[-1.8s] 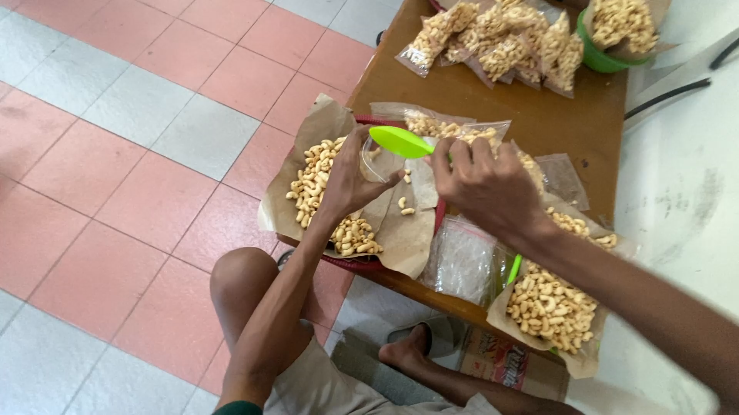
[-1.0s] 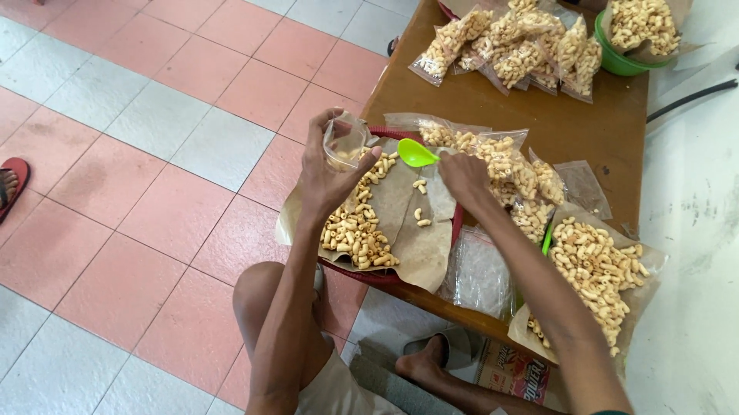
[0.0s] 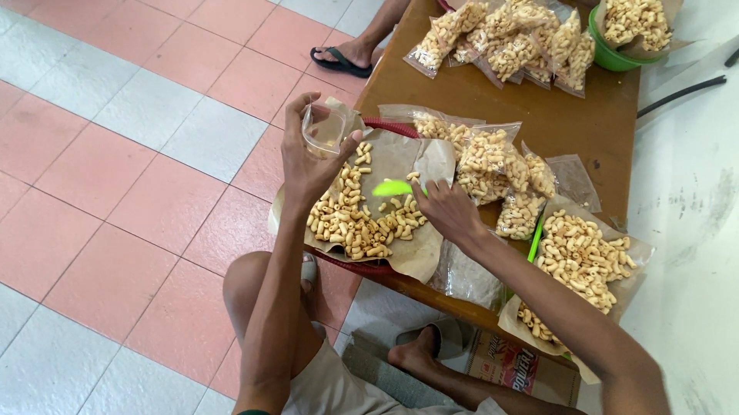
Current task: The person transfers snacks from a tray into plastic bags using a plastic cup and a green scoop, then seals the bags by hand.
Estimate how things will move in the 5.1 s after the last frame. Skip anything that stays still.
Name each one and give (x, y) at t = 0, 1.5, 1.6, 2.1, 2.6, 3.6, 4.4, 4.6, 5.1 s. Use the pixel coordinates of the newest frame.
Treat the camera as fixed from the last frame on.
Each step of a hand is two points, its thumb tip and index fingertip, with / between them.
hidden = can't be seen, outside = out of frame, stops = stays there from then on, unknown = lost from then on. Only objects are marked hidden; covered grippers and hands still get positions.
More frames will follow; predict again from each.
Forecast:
green plastic scoop: (397, 188) (428, 161) (425, 163) (426, 188) (435, 187) (433, 161) (439, 190) (430, 199) (435, 204)
open clear plastic snack bag: (327, 129) (338, 133) (338, 133) (336, 142) (355, 152) (389, 170) (345, 142) (346, 144) (366, 158)
left hand: (361, 133)/(318, 94) (375, 139)/(333, 98) (375, 140)/(333, 99) (370, 149)/(330, 107) (385, 162)/(350, 118) (410, 183)/(384, 141) (381, 150)/(346, 112) (385, 152)/(348, 112) (396, 169)/(363, 126)
right hand: (431, 194)/(418, 180) (451, 178)/(452, 171) (449, 178)/(450, 173) (445, 199)/(448, 196) (454, 206)/(453, 204) (463, 187)/(470, 174) (458, 207)/(464, 207) (448, 213)/(456, 215) (457, 223)/(456, 221)

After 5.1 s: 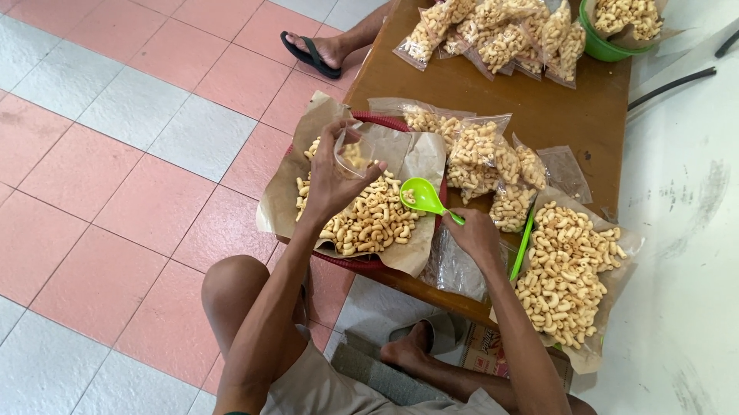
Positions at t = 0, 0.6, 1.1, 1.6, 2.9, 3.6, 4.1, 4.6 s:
green plastic scoop: (427, 199) (428, 161) (431, 171) (414, 200) (435, 200) (437, 168) (429, 156) (410, 160)
open clear plastic snack bag: (354, 153) (378, 169) (347, 153) (340, 145) (366, 163) (377, 172) (367, 153) (337, 113)
left hand: (385, 164)/(351, 120) (400, 183)/(374, 141) (381, 161)/(348, 121) (372, 154)/(338, 117) (387, 175)/(361, 131) (396, 184)/(374, 143) (394, 162)/(368, 124) (367, 113)/(326, 89)
right hand: (449, 218)/(449, 216) (458, 190)/(461, 175) (454, 192)/(459, 185) (434, 213)/(437, 213) (455, 222)/(456, 216) (462, 195)/(463, 187) (454, 190)/(461, 178) (427, 182)/(423, 170)

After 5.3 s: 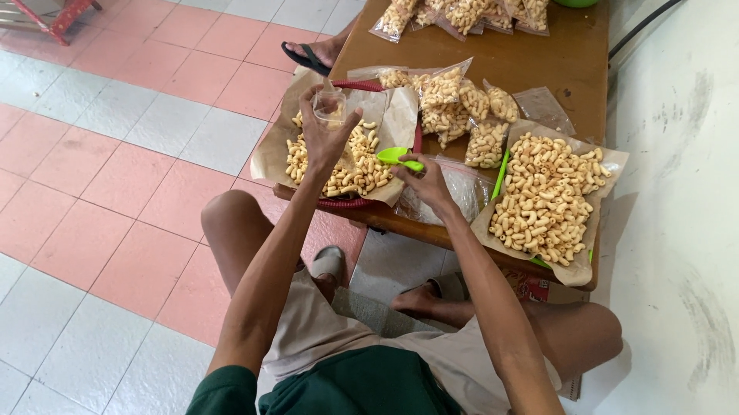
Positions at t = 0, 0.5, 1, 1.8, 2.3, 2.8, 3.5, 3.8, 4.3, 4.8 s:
green plastic scoop: (398, 158) (403, 156) (399, 155) (409, 147) (421, 192) (426, 214) (425, 202) (430, 204) (403, 201) (420, 199)
open clear plastic snack bag: (329, 108) (336, 101) (290, 68) (263, 118) (301, 169) (315, 197) (334, 201) (353, 200) (351, 193) (340, 196)
left hand: (361, 111)/(319, 86) (365, 106)/(322, 72) (322, 52)/(284, 18) (299, 122)/(260, 77) (341, 173)/(297, 134) (347, 198)/(307, 166) (361, 205)/(324, 171) (376, 207)/(344, 172) (373, 198)/(342, 166) (367, 202)/(334, 167)
right hand: (391, 171)/(399, 160) (411, 162)/(412, 155) (408, 164)/(408, 152) (425, 157)/(424, 145) (430, 207)/(428, 195) (444, 227)/(439, 220) (456, 210)/(449, 207) (467, 214)/(458, 212) (424, 238)/(420, 223) (434, 217)/(431, 207)

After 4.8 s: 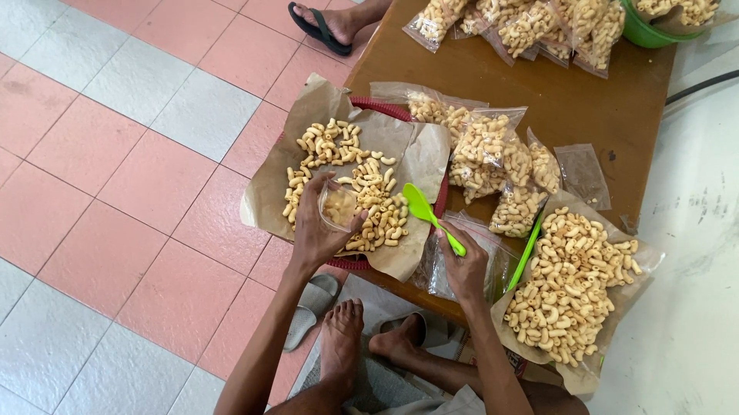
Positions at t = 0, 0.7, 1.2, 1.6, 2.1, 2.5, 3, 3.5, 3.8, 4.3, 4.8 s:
green plastic scoop: (427, 212) (433, 216) (440, 218) (444, 217) (423, 219) (419, 215) (427, 214) (439, 210) (389, 226) (416, 228) (425, 230)
open clear plastic snack bag: (338, 206) (348, 206) (357, 206) (361, 208) (337, 210) (339, 209) (340, 210) (355, 205) (349, 205) (337, 205) (338, 207)
left hand: (367, 215)/(334, 175) (375, 215)/(342, 173) (381, 217)/(350, 175) (381, 216)/(350, 175) (364, 214)/(332, 178) (369, 216)/(334, 176) (374, 217)/(332, 176) (379, 214)/(345, 174) (375, 213)/(340, 174) (367, 213)/(332, 174) (368, 216)/(332, 175)
right hand: (440, 233)/(438, 221) (466, 232)/(458, 226) (469, 240)/(466, 226) (450, 258)/(454, 237) (432, 244)/(433, 228) (436, 233)/(434, 222) (458, 228)/(450, 223) (481, 236)/(473, 226) (406, 265)/(405, 255) (424, 248)/(424, 235) (449, 243)/(444, 236)

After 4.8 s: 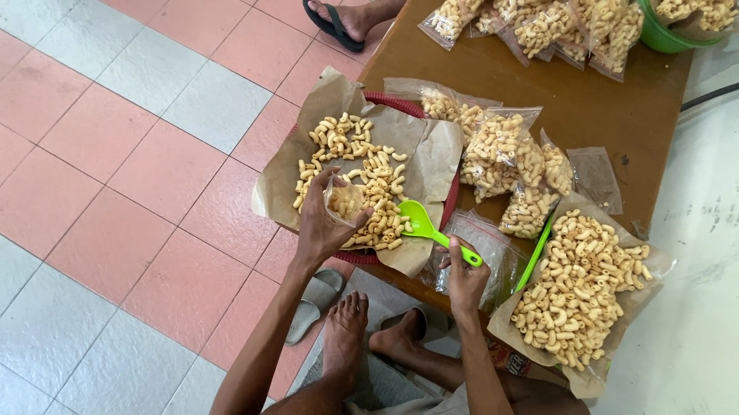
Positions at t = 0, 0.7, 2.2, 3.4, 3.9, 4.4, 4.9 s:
green plastic scoop: (430, 228) (442, 222) (421, 217) (398, 221) (415, 227) stops
right hand: (454, 242)/(448, 235) (480, 242)/(471, 235) (444, 231)/(440, 222) (411, 261)/(414, 246) (428, 245)/(426, 234) (435, 244)/(429, 237) (441, 240)/(436, 235)

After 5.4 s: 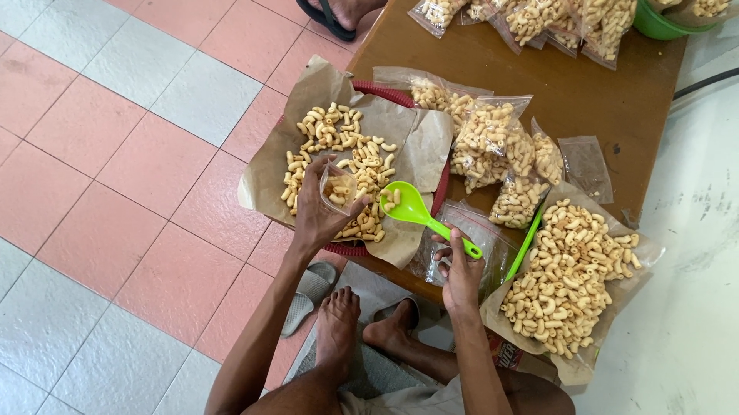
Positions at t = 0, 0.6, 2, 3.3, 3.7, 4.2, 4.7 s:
green plastic scoop: (421, 214) (412, 199) (411, 193) (421, 213) (424, 199) (416, 185) (405, 174)
right hand: (456, 232)/(448, 224) (444, 233)/(443, 213) (434, 206)/(429, 197) (455, 231)/(448, 224) (462, 235)/(457, 219) (423, 210)/(427, 194) (420, 193)/(419, 182)

